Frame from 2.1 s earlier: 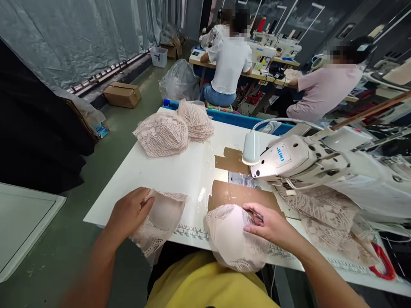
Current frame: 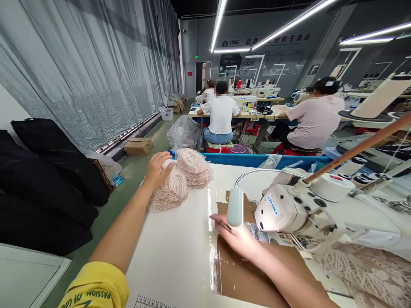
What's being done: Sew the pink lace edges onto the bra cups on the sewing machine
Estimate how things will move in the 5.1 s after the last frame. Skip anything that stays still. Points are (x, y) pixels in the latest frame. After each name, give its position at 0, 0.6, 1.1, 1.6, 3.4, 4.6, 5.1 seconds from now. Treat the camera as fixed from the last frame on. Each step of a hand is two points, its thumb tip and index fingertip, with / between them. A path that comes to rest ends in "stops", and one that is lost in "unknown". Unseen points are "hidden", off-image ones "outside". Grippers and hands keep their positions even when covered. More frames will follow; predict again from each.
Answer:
pink lace bra cup: (168, 184) (157, 182) (168, 188) (170, 186) (165, 184) stops
dark metal thread snips: (223, 226) (248, 256) (248, 258) outside hidden hidden hidden
left hand: (174, 163)/(174, 158) (202, 167)/(194, 155) (165, 172)/(163, 163) (181, 182)/(173, 168) outside outside outside/(226, 295)
right hand: (216, 222)/(208, 218) (238, 253)/(230, 252) (239, 257)/(232, 255) outside unknown

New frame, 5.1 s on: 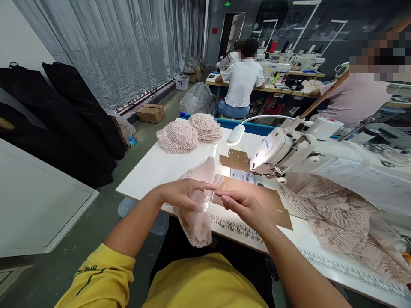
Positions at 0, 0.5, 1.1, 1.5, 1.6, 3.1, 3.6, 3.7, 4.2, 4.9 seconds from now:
pink lace bra cup: (202, 172) (202, 170) (237, 208) hidden hidden (245, 219) (242, 212) (243, 211) (244, 215) (246, 199)
pink lace bra cup: (195, 219) (156, 173) stops
left hand: (200, 205)/(216, 186) (213, 187)/(210, 175) (222, 200)/(225, 200) (221, 234)/(222, 205) (224, 241)/(228, 208) (245, 214)/(237, 222) (239, 198)/(227, 211) (235, 194)/(222, 207) (233, 189)/(226, 205) (239, 220)/(240, 212)
right hand: (222, 197)/(216, 196) (273, 208)/(268, 199) (258, 207)/(247, 199) unknown

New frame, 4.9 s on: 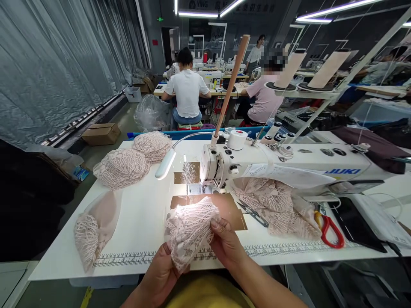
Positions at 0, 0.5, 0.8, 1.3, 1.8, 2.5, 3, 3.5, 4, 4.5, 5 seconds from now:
pink lace bra cup: (191, 231) (186, 245) (195, 251) (198, 255) (195, 267) (195, 259) (194, 262) (197, 258) stops
left hand: (191, 254)/(192, 242) (163, 228)/(169, 224) (167, 249)/(167, 215) (159, 247)/(159, 253) (189, 265)/(194, 230) (187, 261)/(190, 224) (193, 254)/(188, 254) (194, 258)/(189, 262) (193, 257)/(187, 248) (192, 239)/(189, 242) (196, 250)/(191, 242)
right hand: (211, 221)/(206, 221) (206, 244)/(200, 246) (199, 253)/(199, 249) (214, 262)/(215, 254) (196, 265)/(196, 258) (197, 257)/(198, 253) (199, 259)/(199, 255) (197, 244)/(198, 253) (197, 241)/(202, 247) (198, 235)/(198, 238) (199, 238)/(203, 245)

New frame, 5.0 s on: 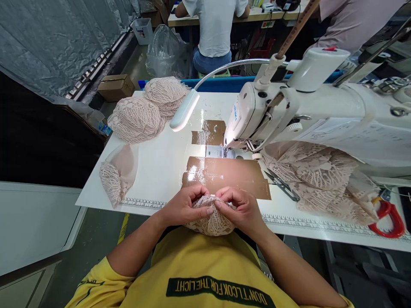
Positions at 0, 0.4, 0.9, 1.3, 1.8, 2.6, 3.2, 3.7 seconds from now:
pink lace bra cup: (211, 216) (212, 216) (215, 219) (209, 210) (205, 162) (214, 167) (211, 159) (210, 153)
left hand: (213, 211)/(207, 203) (211, 201)/(206, 206) (218, 210)/(213, 206) (205, 185)/(203, 186) (224, 166)/(223, 171) (219, 166)/(226, 161) (217, 163)/(225, 155) (218, 158)/(224, 149)
right hand: (217, 201)/(221, 208) (221, 197)/(221, 194) (218, 201)/(221, 207) (229, 189)/(228, 191) (240, 169)/(231, 169) (236, 168)/(223, 164) (237, 168)/(223, 160) (236, 167)/(224, 160)

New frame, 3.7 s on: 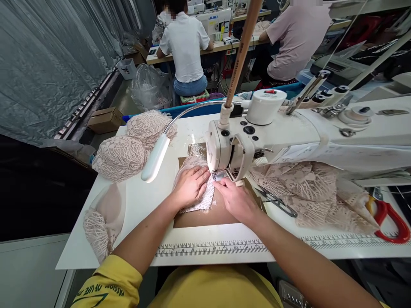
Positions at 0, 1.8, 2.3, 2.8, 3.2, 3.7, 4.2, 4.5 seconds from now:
pink lace bra cup: (195, 185) (154, 210) (115, 221) stops
pink lace bra cup: (104, 220) (292, 245) (178, 241) (187, 235) (222, 262) (217, 245) stops
left hand: (206, 184)/(211, 173) (173, 221)/(171, 205) (181, 275)/(185, 240) unknown
right hand: (226, 190)/(213, 184) (406, 292)/(326, 225) (195, 302)/(202, 288) (221, 276)/(222, 269) (220, 291)/(216, 277) (230, 253)/(225, 243) (211, 267)/(213, 267) (217, 252)/(219, 258)

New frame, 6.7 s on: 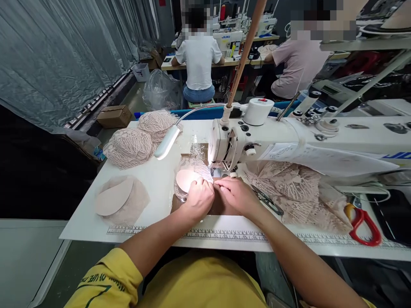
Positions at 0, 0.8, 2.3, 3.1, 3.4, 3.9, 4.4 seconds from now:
pink lace bra cup: (192, 181) (194, 177) (201, 212) (200, 206) (196, 198) (190, 191) (192, 193)
left hand: (211, 190)/(214, 194) (211, 180)/(214, 179) (205, 196)/(210, 192) (203, 190)/(212, 178) (200, 186)/(212, 177) (209, 197)/(207, 200) (202, 191)/(202, 196)
right hand: (222, 187)/(213, 189) (223, 186)/(214, 181) (219, 191)/(211, 187) (222, 187)/(214, 183) (221, 189)/(212, 184) (226, 187)/(217, 185) (225, 207)/(215, 202)

